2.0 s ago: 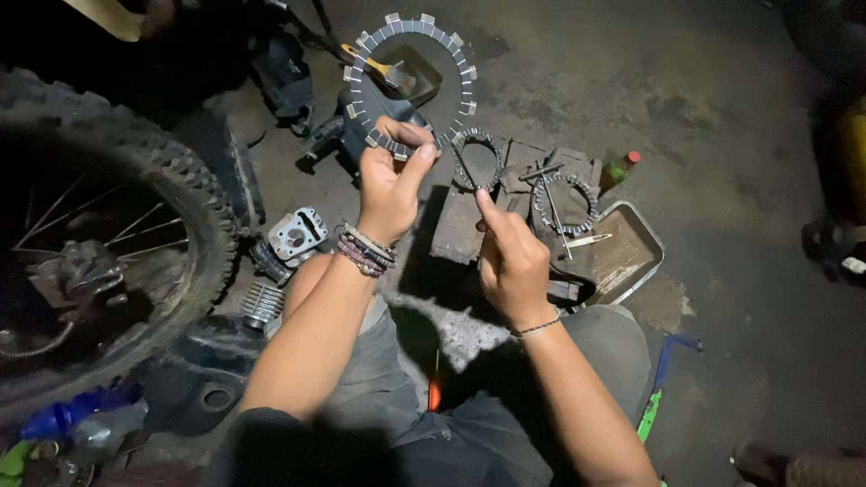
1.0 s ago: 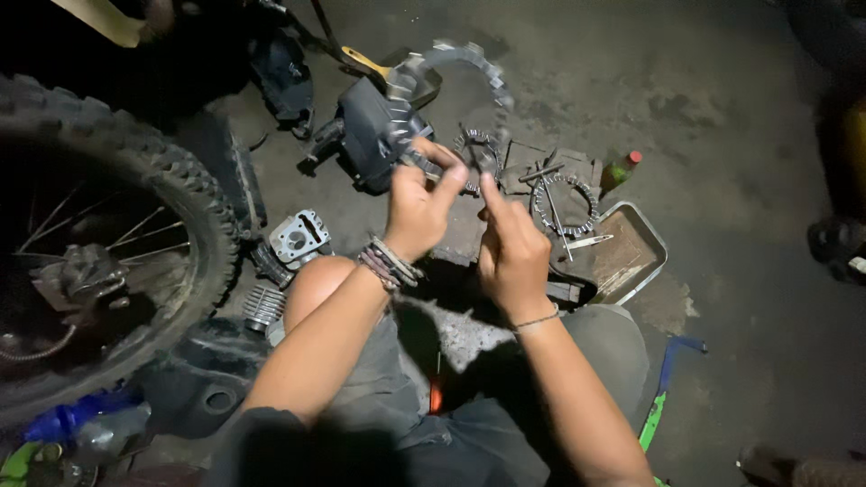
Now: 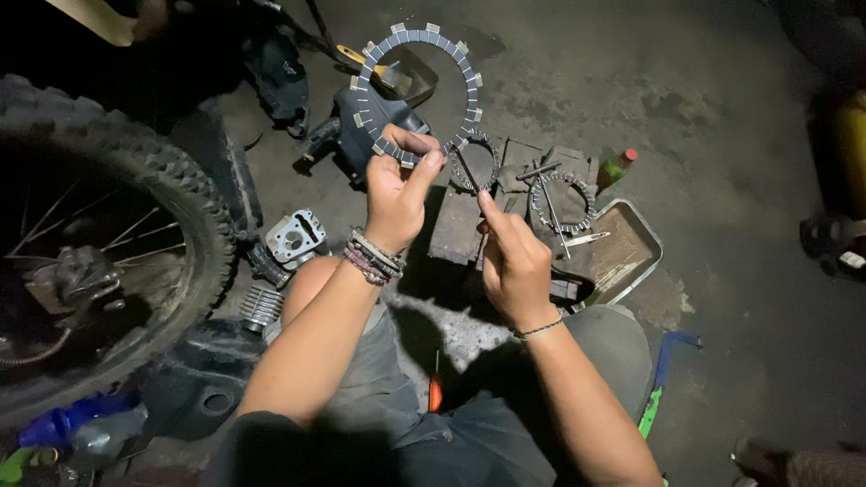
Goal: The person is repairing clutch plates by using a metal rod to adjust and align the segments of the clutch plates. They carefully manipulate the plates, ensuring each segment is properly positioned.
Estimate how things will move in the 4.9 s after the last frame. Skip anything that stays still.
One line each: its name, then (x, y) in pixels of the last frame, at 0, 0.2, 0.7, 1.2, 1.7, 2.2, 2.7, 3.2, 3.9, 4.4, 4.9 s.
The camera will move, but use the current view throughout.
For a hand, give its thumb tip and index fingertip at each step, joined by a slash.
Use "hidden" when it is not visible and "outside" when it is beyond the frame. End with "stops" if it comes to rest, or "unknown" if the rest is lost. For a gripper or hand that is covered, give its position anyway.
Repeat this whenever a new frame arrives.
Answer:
toothed gray clutch plate ring: (415, 95) (416, 96) (435, 105) (407, 94) (395, 85) (416, 94) (428, 104) (355, 75) (406, 91) (446, 109) (448, 110)
thin rusty metal rod tool: (482, 193) (480, 193) (483, 190) (477, 188) (476, 193) (477, 193) (480, 184) (483, 194) (473, 195) (484, 184) (482, 173)
left hand: (436, 151)/(425, 151) (437, 151)/(426, 152) (449, 160)/(442, 161) (439, 153)/(428, 157) (416, 138)/(406, 140) (433, 150)/(422, 151) (447, 157)/(439, 158) (384, 126)/(373, 130) (424, 147)/(411, 148) (456, 167)/(446, 168) (462, 168)/(450, 168)
right hand: (498, 232)/(482, 195) (496, 232)/(479, 197) (500, 230)/(483, 191) (498, 237)/(480, 193) (491, 232)/(474, 195) (494, 231)/(476, 196) (492, 226)/(478, 186) (502, 235)/(484, 195) (487, 232)/(470, 196) (498, 222)/(483, 184) (496, 213)/(482, 169)

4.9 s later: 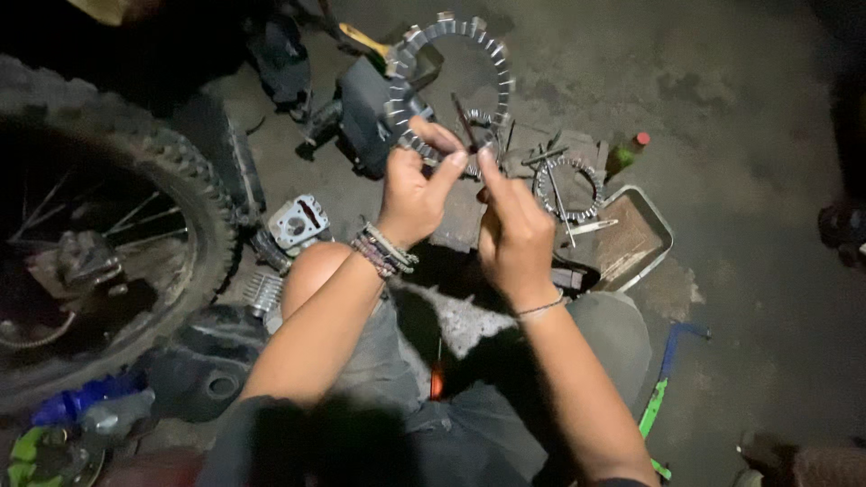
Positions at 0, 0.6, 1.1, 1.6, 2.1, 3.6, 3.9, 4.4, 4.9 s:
toothed gray clutch plate ring: (449, 88) (382, 58) (406, 69) (404, 72) (381, 64) (419, 76) (358, 49) (390, 61) (479, 109)
thin rusty metal rod tool: (484, 156) (474, 179) (476, 179) (476, 176) (471, 182) (480, 176) (466, 182) (480, 184) (537, 179)
left hand: (464, 150)/(451, 150) (409, 118)/(394, 119) (426, 128)/(412, 130) (427, 129)/(415, 131) (407, 122)/(394, 123) (440, 138)/(429, 141) (388, 105)/(379, 107) (412, 120)/(402, 118) (456, 156)/(450, 159)
right hand: (499, 198)/(484, 151) (494, 220)/(471, 181) (497, 218)/(475, 180) (495, 216)/(473, 176) (492, 219)/(469, 184) (495, 213)/(477, 174) (489, 227)/(467, 185) (493, 221)/(471, 176) (532, 212)/(536, 174)

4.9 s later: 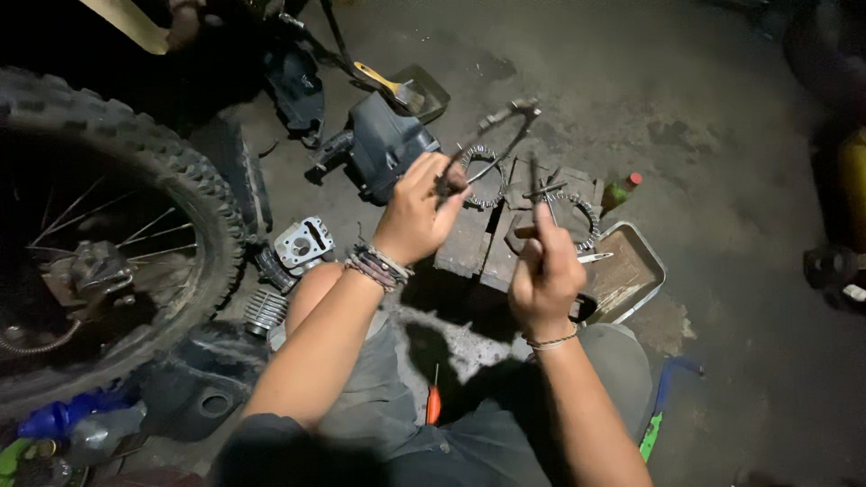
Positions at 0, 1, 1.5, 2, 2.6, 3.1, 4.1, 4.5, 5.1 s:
toothed gray clutch plate ring: (489, 146) (466, 128) (456, 127) (510, 166) (482, 151) (513, 150) (506, 154) (505, 155) (513, 153)
thin rusty metal rod tool: (540, 211) (559, 199) (533, 207) (568, 200) (534, 191) (555, 197) (547, 203) stops
left hand: (466, 187)/(460, 190) (461, 174)/(453, 172) (462, 176)/(456, 169) (499, 210)/(493, 197) (450, 193)/(466, 172) (472, 187)/(477, 161) (465, 188)/(469, 162) (465, 187)/(470, 161) (471, 186)/(476, 161)
right hand: (535, 241)/(539, 207) (561, 236)/(565, 186) (530, 236)/(536, 193) (552, 212)/(592, 176) (524, 190)/(564, 157) (543, 195)/(585, 166) stops

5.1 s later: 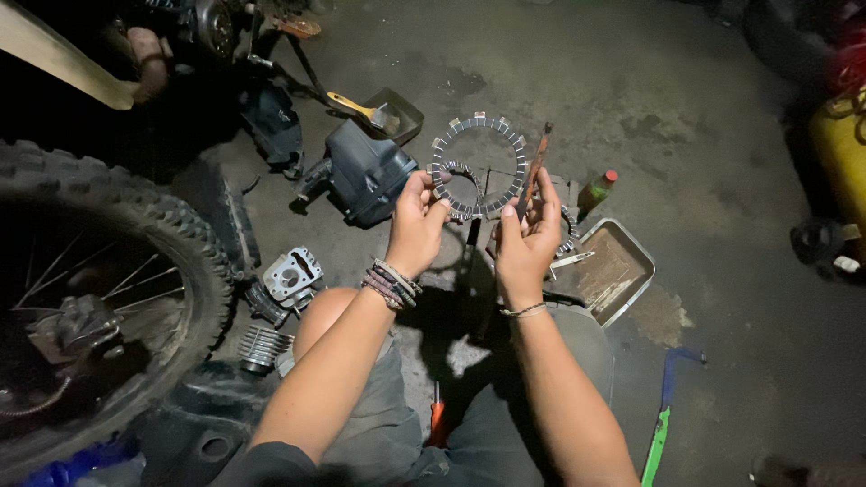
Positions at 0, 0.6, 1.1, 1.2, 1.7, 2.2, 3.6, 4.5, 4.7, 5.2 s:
toothed gray clutch plate ring: (479, 168) (481, 167) (490, 161) (487, 162) (454, 154) (426, 148) (397, 142) (466, 167) (462, 168) (435, 161)
thin rusty metal rod tool: (521, 212) (518, 216) (513, 237) (512, 236) (517, 212) (469, 220) (484, 214) (516, 198) (511, 197) (474, 213)
left hand: (445, 203)/(446, 179) (442, 202)/(445, 181) (463, 197)/(468, 189) (463, 200)/(464, 199) (448, 196)/(451, 200) (426, 193)/(428, 195) (402, 181)/(405, 185) (474, 212)/(473, 214) (470, 209)/(468, 211) (451, 199)/(450, 201)
right hand: (509, 208)/(545, 173) (510, 208)/(548, 176) (508, 209)/(545, 179) (504, 209)/(542, 178) (511, 212)/(537, 176) (475, 235)/(464, 199) (488, 236)/(489, 199) (503, 209)/(533, 179) (498, 209)/(528, 178) (480, 232)/(479, 199)

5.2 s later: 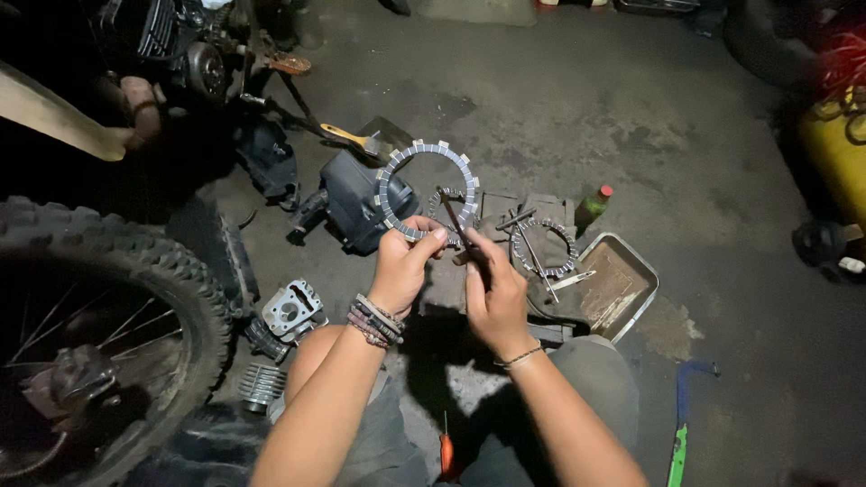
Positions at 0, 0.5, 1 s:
right hand: (476, 264)/(472, 232) (471, 270)/(457, 247) (476, 276)/(464, 256)

